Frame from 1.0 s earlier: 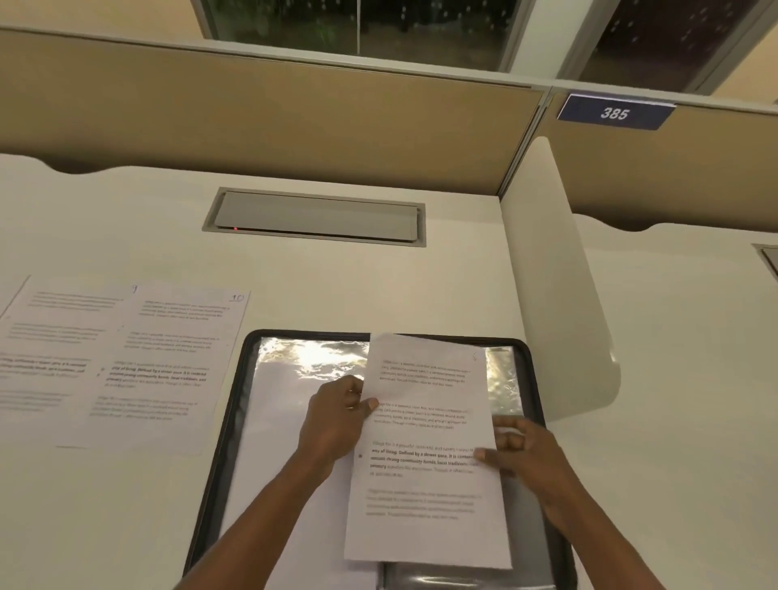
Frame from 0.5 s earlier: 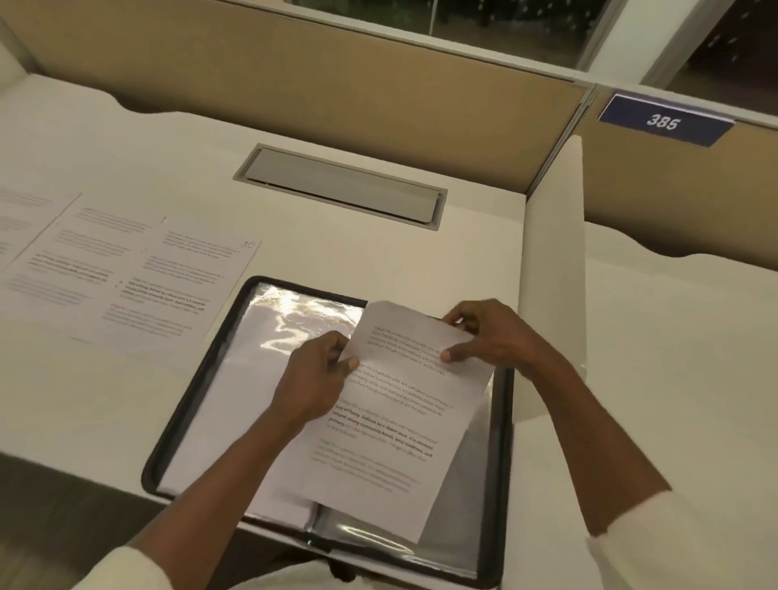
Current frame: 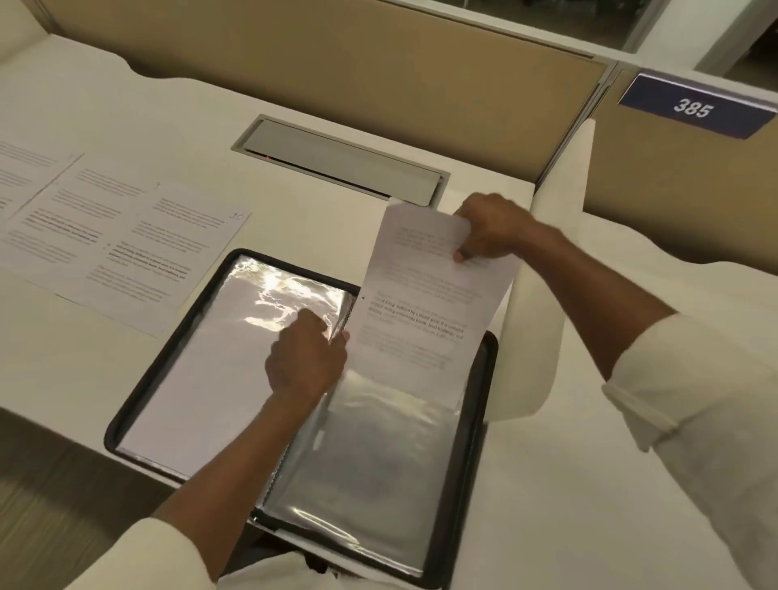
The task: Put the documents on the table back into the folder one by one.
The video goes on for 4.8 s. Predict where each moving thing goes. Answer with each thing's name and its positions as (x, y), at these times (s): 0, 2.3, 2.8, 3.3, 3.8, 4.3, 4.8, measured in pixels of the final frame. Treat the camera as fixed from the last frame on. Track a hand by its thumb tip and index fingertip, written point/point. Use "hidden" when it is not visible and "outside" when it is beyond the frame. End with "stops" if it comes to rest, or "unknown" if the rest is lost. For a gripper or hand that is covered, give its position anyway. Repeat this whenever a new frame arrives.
printed sheet numbered 6: (425, 304) (434, 245) (429, 250) (423, 247) (425, 236) (426, 238) (435, 244)
left hand: (347, 330)/(324, 330) (457, 348)/(439, 359) (480, 394)/(434, 348) (391, 292)/(365, 279) (378, 253)/(367, 242) (376, 265)/(380, 250) (383, 263)/(388, 249)
right hand: (453, 261)/(455, 228) (453, 207)/(448, 193) (434, 202)/(435, 194) (431, 201)/(430, 195) (437, 183)/(439, 175) (448, 203)/(461, 202) (463, 281)/(474, 276)

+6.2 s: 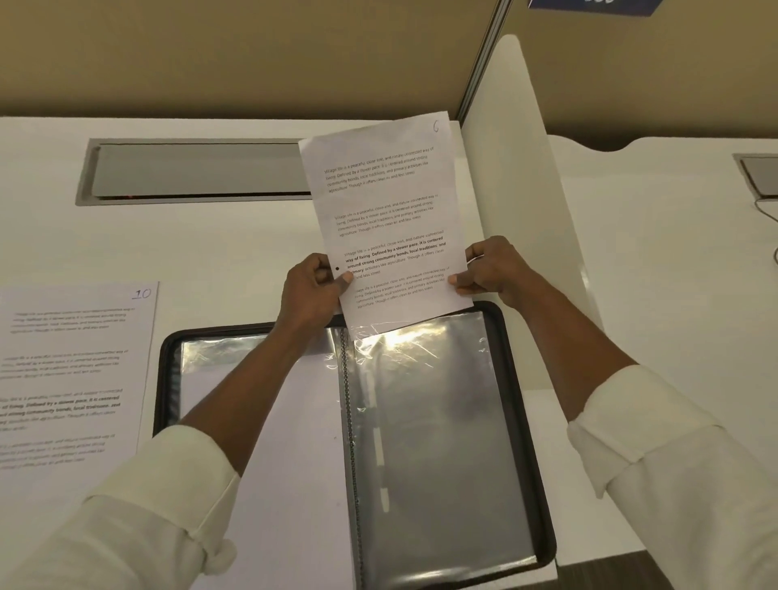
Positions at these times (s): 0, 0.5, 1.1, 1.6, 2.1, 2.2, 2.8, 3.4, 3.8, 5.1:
left hand: (348, 279)/(343, 271) (361, 306)/(355, 275) (354, 304)/(348, 270) (355, 306)/(351, 276) (356, 305)/(352, 274) (360, 298)/(350, 268) (348, 264)/(339, 238) (360, 263)/(354, 236) (361, 263)/(355, 235) (358, 271)/(351, 246)
right hand: (449, 284)/(459, 274) (450, 272)/(467, 270) (455, 285)/(465, 281) (459, 318)/(466, 299) (456, 310)/(468, 304) (454, 311)/(466, 303) (451, 314)/(459, 298) (460, 286)/(482, 300) (455, 306)/(461, 291) (448, 311)/(464, 295)

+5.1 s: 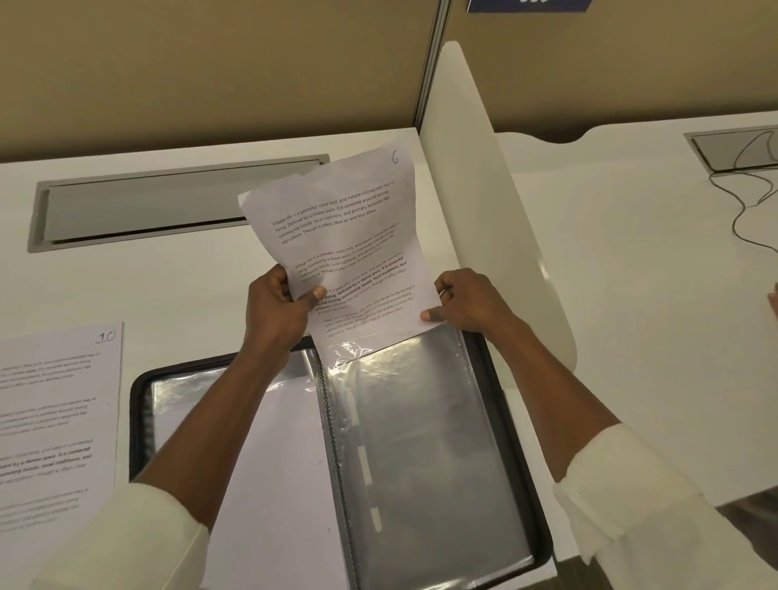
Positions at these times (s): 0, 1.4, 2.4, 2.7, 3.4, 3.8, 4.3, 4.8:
printed sheet numbered 6: (350, 255) (353, 256) (394, 318) (394, 341) (406, 372) (406, 385) (410, 404) (409, 406)
left hand: (325, 289)/(315, 265) (324, 290)/(312, 263) (338, 313)/(319, 293) (335, 336)/(322, 313) (407, 437)/(340, 392) (448, 536)/(366, 492) (417, 551)/(379, 533) (394, 562)/(375, 532)
right hand: (422, 319)/(436, 300) (431, 334)/(436, 311) (421, 274)/(440, 262) (385, 240)/(412, 212) (370, 298)/(367, 296) (349, 334)/(344, 308) (353, 378)/(339, 317) (354, 356)/(351, 329)

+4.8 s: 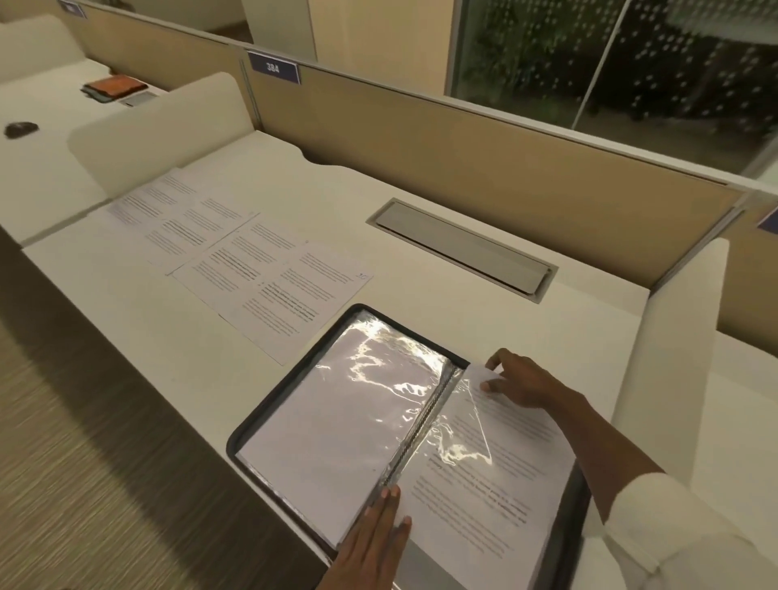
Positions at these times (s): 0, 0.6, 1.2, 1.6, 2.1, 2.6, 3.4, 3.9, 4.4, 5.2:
printed sheet numbered 6: (486, 474) (481, 497) (477, 510) (473, 517) (469, 513) (422, 456) (343, 406) (355, 355) stops
clear plastic folder sleeve: (477, 493) (477, 493) (477, 493) (477, 493) (473, 512) (432, 465) (362, 405) (373, 354) stops
left hand: (395, 542)/(399, 512) outside/(411, 522) outside/(405, 535) (415, 530)/(414, 499) (426, 500)/(407, 486) (411, 432)/(402, 458) (307, 385)/(293, 386) (283, 371)/(266, 379) (168, 325)/(158, 333) (80, 247)/(75, 253)
right hand: (479, 390)/(491, 373) (468, 403)/(482, 381) (504, 427)/(524, 413) (536, 424)/(551, 417) (508, 473)/(547, 463) (418, 488)/(423, 476) unknown

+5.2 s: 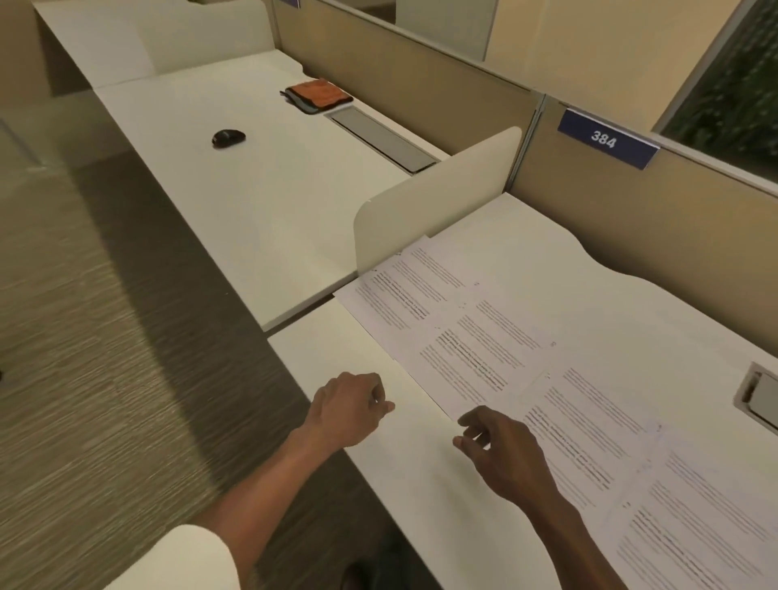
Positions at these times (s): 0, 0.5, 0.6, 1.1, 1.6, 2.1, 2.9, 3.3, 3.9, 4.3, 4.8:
printed sheet numbered 7: (401, 292) (401, 292) (401, 292) (401, 292) (401, 292) (407, 299) (418, 255) (448, 320) (604, 568) outside outside
left hand: (393, 399)/(378, 400) (376, 309)/(366, 307) (380, 301)/(370, 293) (397, 299)/(372, 275) (399, 305)/(374, 270) (395, 304)/(379, 272) (393, 243)/(383, 236) (421, 301)/(416, 294) (568, 497)/(546, 482) outside outside
right hand: (452, 438)/(460, 426) (420, 351)/(429, 333) (415, 341)/(428, 320) (387, 322)/(428, 289) (394, 321)/(431, 301) (402, 321)/(430, 310) (433, 292)/(460, 296) (474, 348)/(490, 351) outside outside outside

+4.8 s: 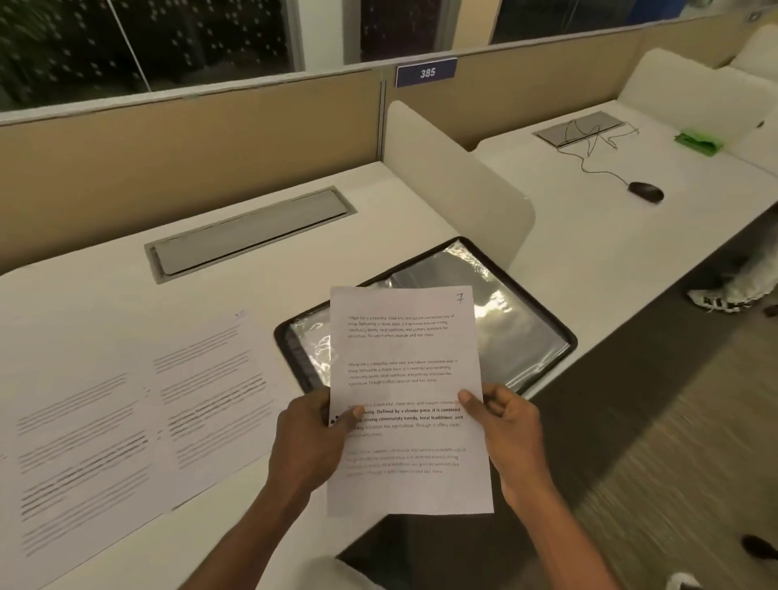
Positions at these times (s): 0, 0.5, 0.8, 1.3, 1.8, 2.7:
printed sheet numbered 7: (407, 399) (442, 330) (460, 299) (480, 264) (438, 242) (411, 204)
left hand: (361, 404)/(354, 392) (403, 343)/(396, 334) (425, 319)/(418, 311) (452, 291)/(442, 287) (460, 294)/(434, 310) (490, 262)/(448, 275)
right hand: (463, 397)/(464, 395) (489, 290)/(491, 286) (480, 250)/(480, 241) (464, 239)/(452, 227) (423, 209)/(415, 203) (408, 168)/(403, 162)

